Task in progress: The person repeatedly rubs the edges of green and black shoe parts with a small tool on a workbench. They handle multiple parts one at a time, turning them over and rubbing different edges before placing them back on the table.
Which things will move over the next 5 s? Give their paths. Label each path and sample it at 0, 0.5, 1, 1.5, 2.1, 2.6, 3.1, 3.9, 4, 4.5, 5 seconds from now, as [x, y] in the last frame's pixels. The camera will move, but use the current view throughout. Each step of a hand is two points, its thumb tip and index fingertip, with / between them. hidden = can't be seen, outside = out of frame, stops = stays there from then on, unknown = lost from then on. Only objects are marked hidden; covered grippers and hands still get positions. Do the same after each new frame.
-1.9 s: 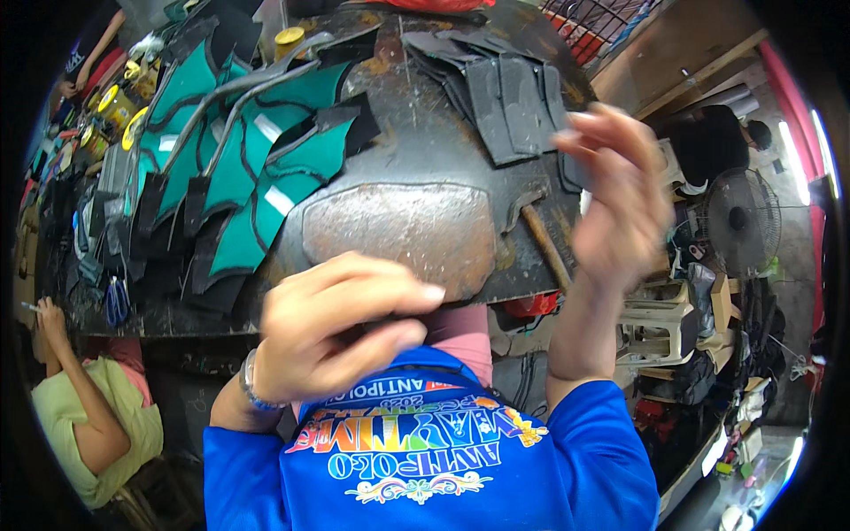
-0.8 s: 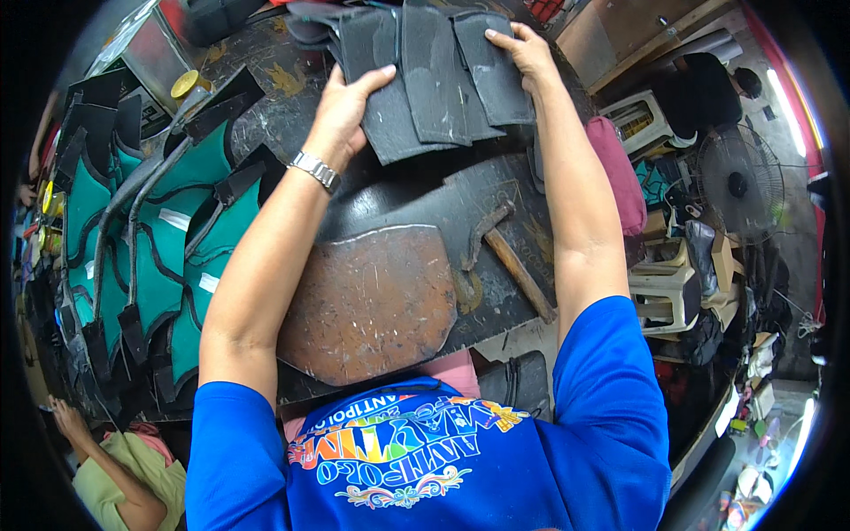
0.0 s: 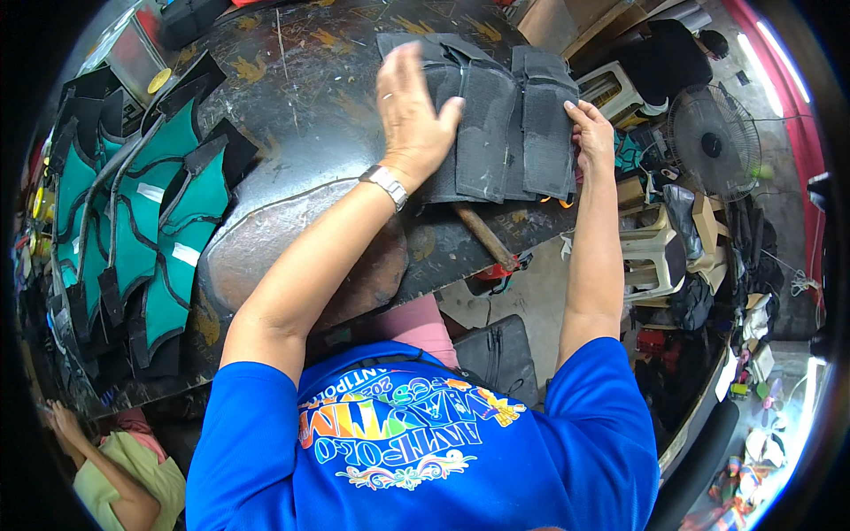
green and black shoe upper: [549, 122] [663, 137] [436, 316] [247, 331] [283, 334] [281, 334] [303, 323] [296, 334] stops
wooden-handled hammer: [478, 228] [478, 228] [478, 228] [478, 228] [478, 228] [478, 228] [462, 197] [384, 226] [371, 244] [362, 249] [374, 242]
left hand: [456, 100]/[417, 46] [503, 161]/[518, 131] [394, 190]/[406, 147] [244, 304]/[270, 296] [223, 428]/[312, 441] [311, 253]/[303, 240] [329, 249]/[325, 226] [330, 254]/[335, 238] [331, 254]/[335, 240] [332, 255]/[336, 241] [314, 263]/[320, 248]
right hand: [564, 104]/[568, 104] [689, 141]/[680, 123] [516, 231]/[481, 230] [389, 270]/[342, 220] [401, 257]/[353, 195] [449, 213]/[447, 171] [480, 219]/[480, 190] [401, 260]/[391, 221] [398, 262]/[386, 224] [396, 263]/[377, 229] [400, 269]/[387, 232]

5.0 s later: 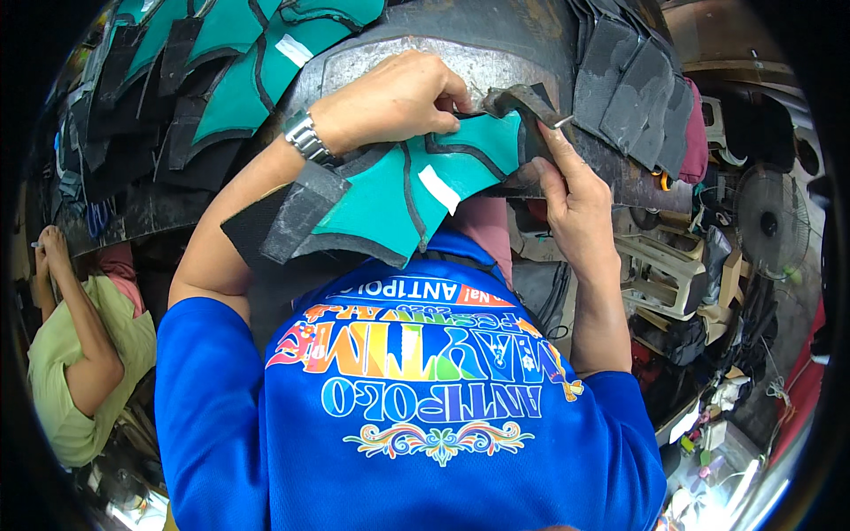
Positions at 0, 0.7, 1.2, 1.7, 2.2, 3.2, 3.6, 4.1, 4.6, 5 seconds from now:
green and black shoe upper: [412, 183] [417, 182] [417, 181] [417, 181] [417, 181] [466, 154] stops
wooden-handled hammer: [537, 126] [552, 118] [542, 127] [501, 135] [486, 135] [532, 113] [514, 111] [512, 120] [545, 119] [513, 120]
left hand: [449, 119]/[460, 107] [455, 122]/[466, 111] [438, 124]/[450, 115] [420, 126]/[421, 117] [426, 131]/[428, 120] [459, 114]/[459, 101] [454, 115]/[461, 104] [447, 126]/[445, 108] [440, 126]/[448, 115] [446, 127]/[449, 114]
right hand: [540, 165]/[542, 125] [545, 170]/[556, 128] [535, 169]/[544, 129] [518, 173]/[519, 131] [503, 175]/[511, 137] [537, 154]/[546, 114] [526, 158]/[532, 116] [522, 161]/[527, 123] [535, 168]/[550, 119] [532, 165]/[545, 116]

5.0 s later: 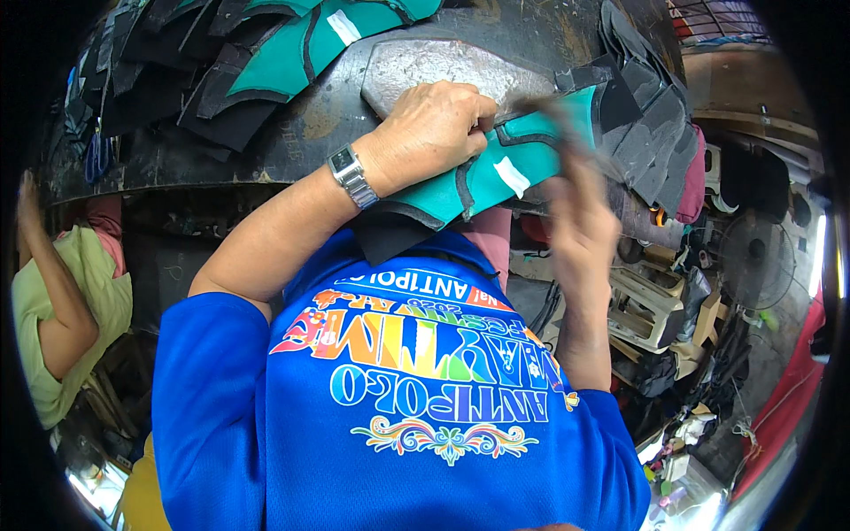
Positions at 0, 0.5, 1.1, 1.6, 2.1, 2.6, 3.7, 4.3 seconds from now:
green and black shoe upper: [491, 166] [494, 163] [491, 167] [494, 168] [492, 171] [492, 172] [543, 120] [532, 119]
wooden-handled hammer: [568, 139] [539, 144] [578, 144] [535, 151] [571, 149] [541, 159] [643, 116] [626, 122]
left hand: [475, 134]/[480, 123] [463, 142]/[461, 134] [465, 147]/[458, 139] [450, 153]/[450, 141] [452, 154]/[449, 145] [441, 164]/[437, 151] [508, 102]/[495, 95] [480, 123]/[477, 116]
right hand: [553, 184]/[573, 141] [535, 186]/[545, 149] [545, 191]/[562, 147] [531, 197]/[544, 157] [543, 201]/[566, 151] [531, 209]/[551, 162] [607, 160]/[645, 120] [589, 159]/[620, 117]

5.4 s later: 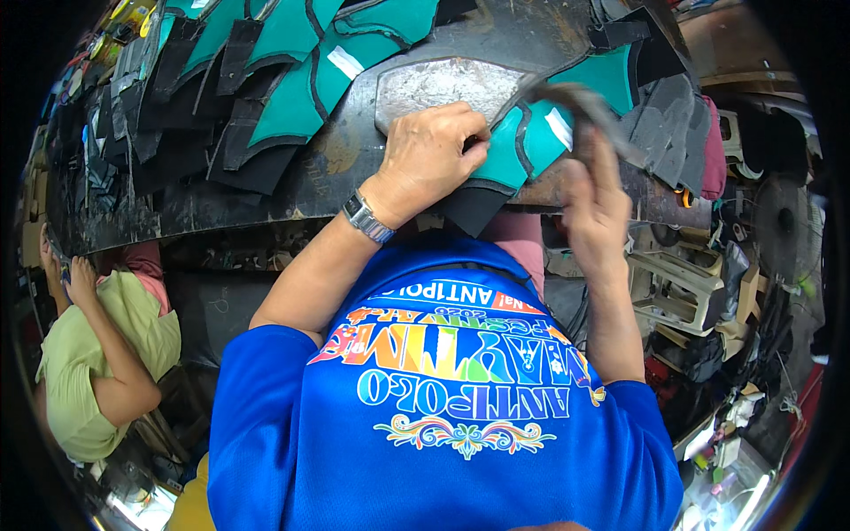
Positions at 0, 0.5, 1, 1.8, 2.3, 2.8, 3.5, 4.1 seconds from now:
green and black shoe upper: [541, 126] [542, 121] [544, 126] [543, 124] [545, 131] [548, 125] [584, 115] outside
wooden-handled hammer: [584, 130] [532, 142] [597, 141] [526, 156] [534, 152] [569, 168] [623, 179] [628, 169]
left hand: [484, 145]/[478, 140] [482, 143]/[476, 133] [478, 155]/[474, 138] [469, 163]/[470, 136] [464, 163]/[461, 106] [466, 161]/[460, 88] [533, 92]/[557, 37] unknown
right hand: [554, 166]/[564, 129] [537, 178]/[545, 140] [562, 178]/[578, 129] [536, 187]/[542, 153] [558, 174]/[556, 128] [568, 205]/[572, 177] [613, 167]/[634, 144] [616, 159]/[635, 137]

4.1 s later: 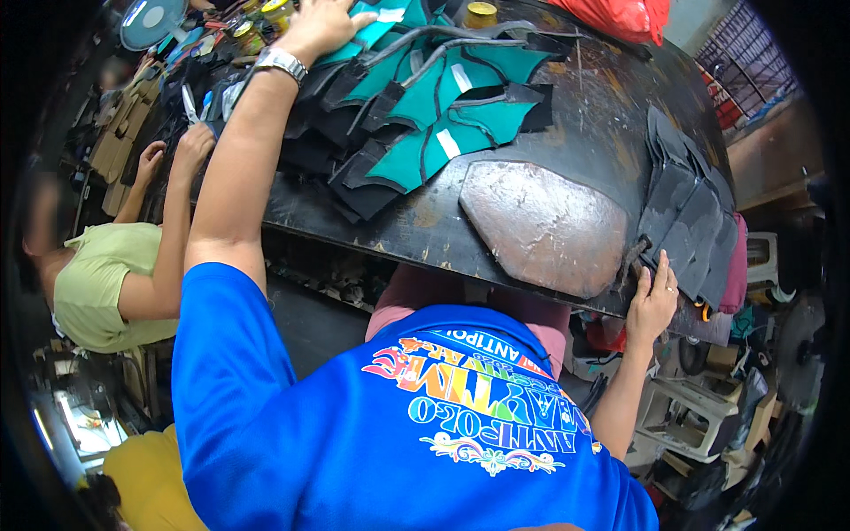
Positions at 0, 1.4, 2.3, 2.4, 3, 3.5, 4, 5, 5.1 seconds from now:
stack of black shoe parts: [687, 212] [671, 201] [681, 215] stops
green and black shoe upper: [365, 27] [355, 76] stops
green and black shoe upper: hidden [700, 210] [684, 226] [668, 156] [542, 225] [511, 244] [504, 242] [504, 254] [504, 254]
wooden-handled hammer: [641, 262] [641, 262] [641, 262] [641, 262] [641, 262] [661, 259] [616, 262] [614, 252] [615, 253]
left hand: [364, 8]/outside [642, 228]/[657, 214] [688, 192]/[686, 181] [639, 177]/[625, 155] [571, 210]/[566, 177] [551, 247]/[557, 219] [558, 230]/[564, 217] [559, 233]/[564, 221] [558, 235]/[565, 224]
right hand: [645, 269]/[665, 250] [727, 217]/[740, 212] [730, 222]/[727, 211] [726, 224]/[728, 213] [646, 292]/[661, 267] [657, 289]/[668, 266] [610, 292]/[619, 271] [610, 286]/[622, 262] [612, 287]/[623, 264]

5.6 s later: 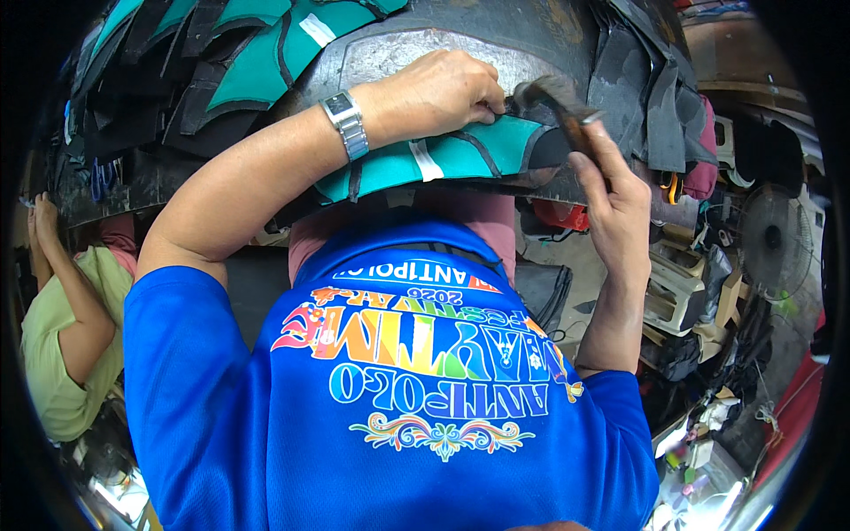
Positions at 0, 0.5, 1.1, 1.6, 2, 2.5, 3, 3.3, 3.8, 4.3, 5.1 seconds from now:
green and black shoe upper: [421, 150] [422, 151] [422, 148] [420, 147] [419, 151] [419, 150] [420, 151] [422, 152] [419, 154] [488, 124] [474, 148]
wooden-handled hammer: [571, 122] [572, 121] [537, 132] [540, 129] [522, 129] [519, 125] [521, 113] [501, 127] [476, 134] [658, 122] [551, 109]
left hand: [486, 115]/[496, 107] [486, 112]/[487, 101] [470, 106]/[475, 102] [453, 104]/[459, 95] [452, 103]/[465, 101] [439, 104]/[447, 94] [435, 103]/[445, 99] [430, 100]/[435, 90] [429, 105]/[430, 98] [478, 61]/[484, 40] [457, 103]/[462, 93]
right hand: [575, 157]/[585, 118] [571, 168]/[588, 127] [546, 168]/[557, 129] [536, 169]/[552, 134] [535, 173]/[542, 137] [535, 167]/[543, 133] [538, 162]/[552, 124] [523, 166]/[530, 134] [513, 163]/[524, 117] [637, 168]/[670, 122] [559, 149]/[573, 111]

